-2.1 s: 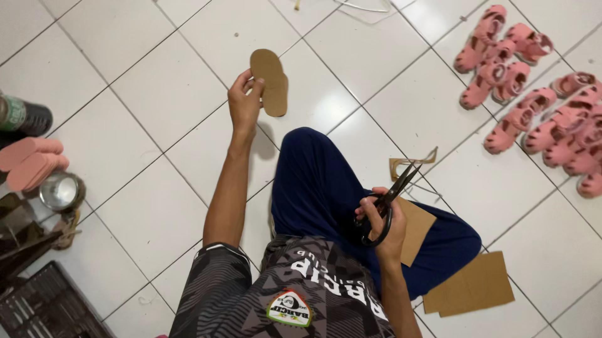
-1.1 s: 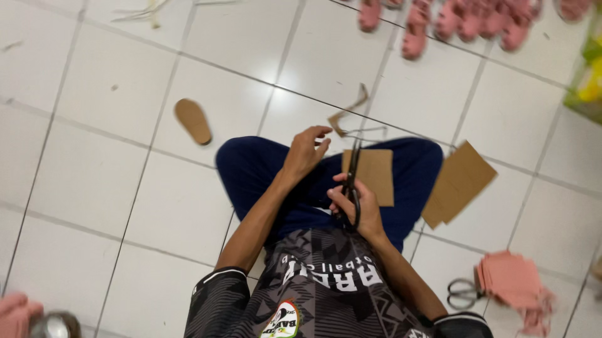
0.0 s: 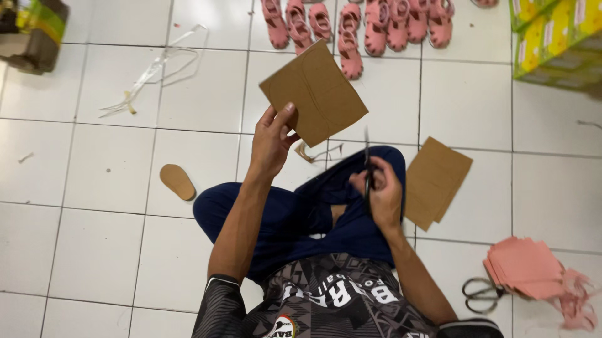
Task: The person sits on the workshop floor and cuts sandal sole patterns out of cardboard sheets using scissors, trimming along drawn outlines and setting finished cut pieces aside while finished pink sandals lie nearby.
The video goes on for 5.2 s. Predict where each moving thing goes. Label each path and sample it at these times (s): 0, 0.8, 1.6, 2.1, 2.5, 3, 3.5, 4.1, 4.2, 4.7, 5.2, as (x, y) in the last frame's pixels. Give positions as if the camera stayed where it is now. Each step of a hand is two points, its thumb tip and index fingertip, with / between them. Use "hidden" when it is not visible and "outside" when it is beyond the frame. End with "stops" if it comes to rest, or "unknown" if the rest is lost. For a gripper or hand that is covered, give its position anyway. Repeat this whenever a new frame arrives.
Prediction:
black scissors: (369, 175) (330, 162) (334, 164) (338, 162) (341, 162) (345, 178) (350, 180) (354, 192) (354, 193) (353, 195) (345, 170)
cardboard piece with sole outlines: (314, 94) (290, 90) (296, 97) (308, 107) (311, 108) (312, 115) (316, 120) (318, 131) (317, 132) (316, 135) (320, 150)
left hand: (295, 113)/(293, 101) (291, 117)/(282, 96) (296, 121)/(289, 101) (306, 129)/(301, 112) (308, 128)/(303, 112) (305, 127)/(301, 113) (310, 133)/(304, 116) (314, 126)/(308, 115) (313, 130)/(308, 120) (307, 123)/(308, 115) (313, 133)/(316, 128)
right hand: (352, 177)/(367, 159) (319, 172)/(317, 152) (323, 171)/(325, 171) (326, 170)/(325, 166) (331, 171)/(328, 169) (325, 168)/(324, 155) (331, 170)/(326, 164) (332, 167)/(328, 164) (331, 169)/(328, 166) (329, 170)/(328, 167) (324, 175)/(328, 163)

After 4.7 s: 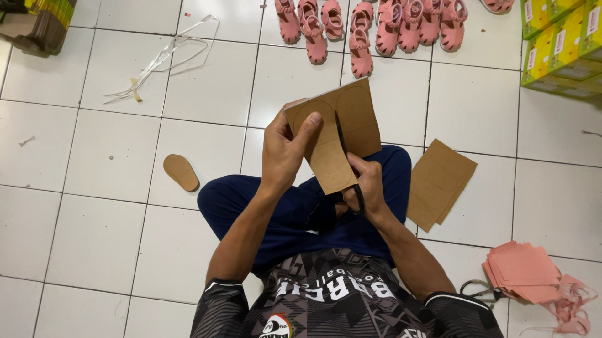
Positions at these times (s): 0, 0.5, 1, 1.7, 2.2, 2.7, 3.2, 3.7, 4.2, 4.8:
black scissors: (358, 193) (351, 167) (350, 164) (352, 161) (349, 162) (347, 161) (341, 144) (338, 138) (343, 141) (346, 144)
cardboard piece with sole outlines: (330, 130) (333, 145) (333, 155) (328, 163) (320, 165) (309, 163) (298, 131) (298, 136) (297, 138) (293, 134)
left hand: (318, 118)/(318, 110) (324, 128)/(326, 124) (328, 137)/(328, 131) (332, 142)/(330, 137) (332, 141)/(328, 138) (324, 141)/(317, 138) (315, 123)/(288, 95) (315, 132)/(290, 106) (314, 135)/(294, 105) (313, 131)/(299, 97)
right hand: (335, 167)/(334, 164) (330, 172)/(334, 160) (340, 163)/(339, 163) (344, 167)/(343, 168) (341, 171)/(346, 172) (340, 172)/(338, 167) (331, 152)/(329, 158) (330, 147)/(327, 147) (332, 149)/(333, 152) (333, 154)/(331, 148)

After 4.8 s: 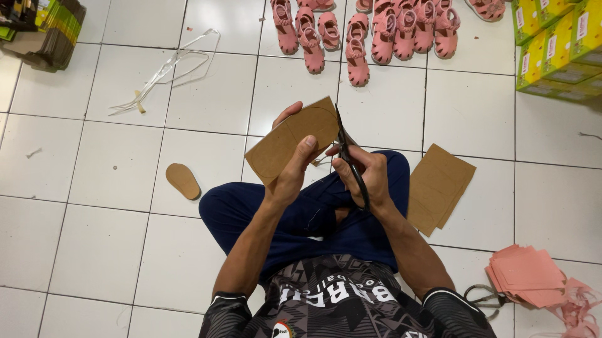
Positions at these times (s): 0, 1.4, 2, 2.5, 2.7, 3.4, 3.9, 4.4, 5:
cardboard piece with sole outlines: (292, 141) (285, 132) (289, 133) (294, 126) (292, 126) (292, 118) (295, 119) (295, 117) (302, 117)
left hand: (311, 138)/(297, 106) (311, 133)/(310, 115) (316, 138)/(316, 118) (316, 134)/(320, 135) (318, 134)/(321, 137) (316, 134)/(317, 133) (320, 135)/(321, 136) (319, 136)/(318, 135) (317, 131)/(313, 123)
right hand: (332, 160)/(330, 154) (328, 161)/(326, 154) (331, 164)/(331, 163) (330, 162)/(332, 164) (331, 163)/(333, 164) (332, 166)/(329, 163) (333, 166)/(335, 171) (333, 169)/(332, 167) (331, 169)/(336, 173)

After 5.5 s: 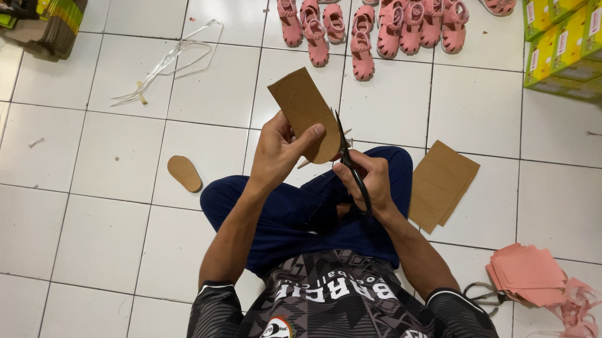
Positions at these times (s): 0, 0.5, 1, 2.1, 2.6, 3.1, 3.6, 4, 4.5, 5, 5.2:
black scissors: (345, 156) (345, 158) (343, 158) (354, 161) (355, 162) (360, 166) (360, 170) (359, 165) stops
cardboard piece with sole outlines: (305, 113) (306, 112) (309, 120) (325, 132) (327, 136) (335, 144) (335, 149) (336, 158) (337, 161) (338, 170) (336, 170)
left hand: (321, 128)/(318, 118) (319, 126)/(318, 115) (321, 129)/(319, 118) (329, 129)/(328, 114) (331, 132)/(331, 117) (331, 130)/(328, 109) (331, 135)/(329, 113) (334, 133)/(333, 112) (337, 137)/(338, 116) (341, 145)/(344, 126) (340, 146)/(342, 125)
right hand: (334, 165)/(335, 163) (332, 166)/(335, 162) (332, 169)/(336, 165) (341, 169)/(342, 150) (343, 168)/(342, 161) (352, 167)/(345, 154) (351, 164)/(343, 155) (344, 164)/(343, 151) (347, 162)/(342, 153) (346, 160)/(343, 147) (347, 161)/(345, 148)

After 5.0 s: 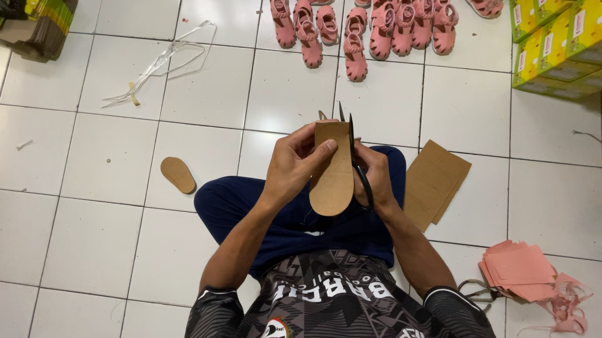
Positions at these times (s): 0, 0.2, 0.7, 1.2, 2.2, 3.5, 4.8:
black scissors: (355, 160) (353, 160) (350, 156) (349, 158) (328, 144) (340, 147) (341, 148)
cardboard piece with sole outlines: (332, 169) (331, 169) (321, 167) (314, 165) (288, 137) (288, 135) (287, 131)
left hand: (335, 144)/(337, 126) (334, 146)/(335, 125) (331, 144)/(326, 107) (329, 144)/(328, 104) (311, 125)/(292, 103) (316, 132)/(307, 102) (311, 131)/(308, 109)
right hand: (340, 160)/(337, 146) (342, 160)/(339, 147) (338, 164)/(343, 163) (340, 166)/(339, 157) (319, 155)/(319, 147) (330, 156)/(325, 145) (331, 157)/(325, 147)

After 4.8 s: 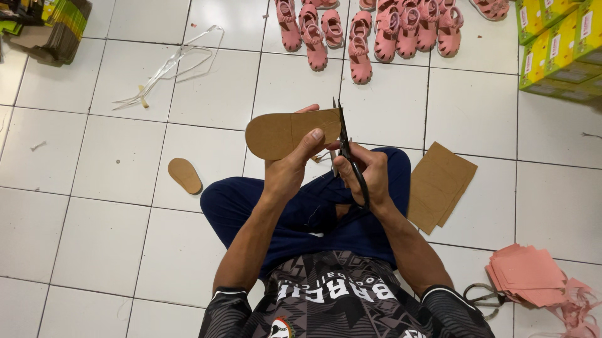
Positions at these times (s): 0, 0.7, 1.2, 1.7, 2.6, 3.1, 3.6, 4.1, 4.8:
cardboard piece with sole outlines: (292, 132) (289, 132) (289, 126) (291, 125) (286, 113) (287, 106) (289, 101) (289, 100) (285, 95)
right hand: (335, 158)/(329, 148) (333, 159)/(332, 157) (335, 162)/(330, 153) (336, 163)/(336, 160) (333, 166)/(328, 156) (332, 169)/(329, 158) (330, 170)/(330, 162) (332, 172)/(331, 164) (337, 162)/(339, 158)

